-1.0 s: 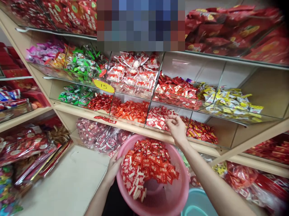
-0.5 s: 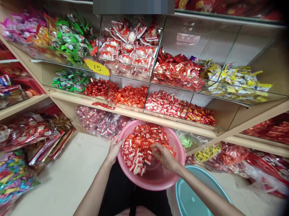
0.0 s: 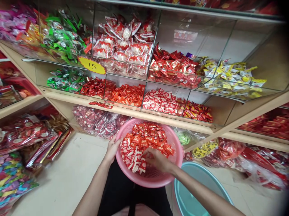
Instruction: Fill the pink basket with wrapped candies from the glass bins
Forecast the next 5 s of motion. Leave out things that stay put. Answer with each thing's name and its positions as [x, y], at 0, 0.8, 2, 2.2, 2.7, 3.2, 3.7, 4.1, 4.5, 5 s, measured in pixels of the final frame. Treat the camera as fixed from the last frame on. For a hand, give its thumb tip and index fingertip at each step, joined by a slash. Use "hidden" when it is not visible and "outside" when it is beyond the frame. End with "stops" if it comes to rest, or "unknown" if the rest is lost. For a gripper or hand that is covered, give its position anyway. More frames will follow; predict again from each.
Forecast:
right hand: [147, 160]/[144, 158] [146, 166]/[143, 160] [141, 162]/[141, 157] [142, 163]/[141, 157] [149, 160]/[145, 156] [154, 161]/[152, 164] [165, 148]/[162, 146] [172, 138]/[168, 137] [170, 109]/[168, 107] [170, 108]/[168, 107]

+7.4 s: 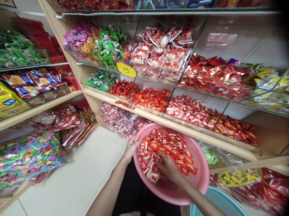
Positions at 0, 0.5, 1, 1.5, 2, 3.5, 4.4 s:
pink plastic basket: [171, 164] [169, 162] [168, 162] [167, 161] [168, 160] [166, 160] [168, 167]
right hand: [156, 162]/[155, 157] [155, 162]/[155, 156] [156, 165]/[156, 155] [164, 176]/[164, 173] [161, 172]/[160, 168] [161, 176]/[158, 171] [192, 194]/[181, 181]

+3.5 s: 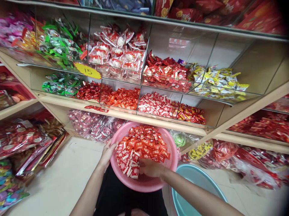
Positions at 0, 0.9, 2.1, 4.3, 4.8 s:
pink plastic basket: [144, 157] [144, 163] [148, 180] [152, 167] [151, 170]
red and white wrapped candy: hidden hidden hidden [165, 109] [156, 141]
left hand: [119, 142]/[118, 136] [119, 144]/[118, 138] [117, 159]/[117, 147] [116, 162]/[111, 149] [116, 162]/[110, 149]
right hand: [140, 173]/[137, 170] [164, 180]/[156, 171] unknown

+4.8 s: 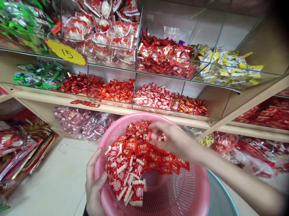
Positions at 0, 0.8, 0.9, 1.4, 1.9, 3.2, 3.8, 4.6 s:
pink plastic basket: [151, 173] [150, 171] [151, 171] [149, 166] [148, 167] [150, 172] stops
red and white wrapped candy: [156, 137] [136, 162] [136, 161] hidden hidden hidden hidden hidden
red and white wrapped candy: hidden hidden hidden hidden [158, 100] [140, 173] [139, 176] [135, 176]
right hand: [156, 136]/[150, 130] [138, 161]/[137, 160] [138, 161]/[137, 159] [150, 130]/[149, 134] [159, 103]/[157, 100] [136, 176]/[136, 168] [136, 178]/[143, 174] [136, 176]/[138, 174]

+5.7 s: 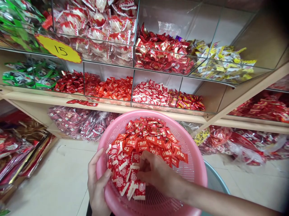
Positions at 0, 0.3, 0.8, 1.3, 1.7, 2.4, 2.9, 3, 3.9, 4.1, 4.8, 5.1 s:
red and white wrapped candy: hidden hidden hidden [163, 94] [144, 117] [132, 155] [132, 156] [132, 156] hidden hidden hidden hidden
right hand: [139, 175]/[141, 171] [139, 176]/[142, 173] [167, 96]/[164, 94] [162, 99]/[162, 93] [143, 120]/[146, 114] [136, 157]/[135, 158] [138, 155]/[136, 160] [138, 155]/[136, 160] [121, 144]/[118, 148] [108, 152]/[112, 150] [113, 146]/[108, 151] [113, 147]/[107, 150]

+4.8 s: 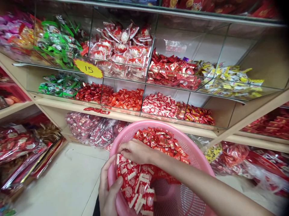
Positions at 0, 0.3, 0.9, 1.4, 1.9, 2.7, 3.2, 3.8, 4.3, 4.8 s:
red and white wrapped candy: hidden hidden hidden hidden hidden hidden hidden [161, 110] [169, 108] [153, 169]
right hand: [124, 153]/[119, 157] [124, 154]/[118, 156] [122, 165]/[122, 162] [121, 151]/[124, 150] [133, 153]/[132, 156] [129, 165]/[131, 163] [160, 120]/[156, 122] [159, 114]/[161, 109] [163, 109]/[165, 109] [154, 172]/[153, 173]

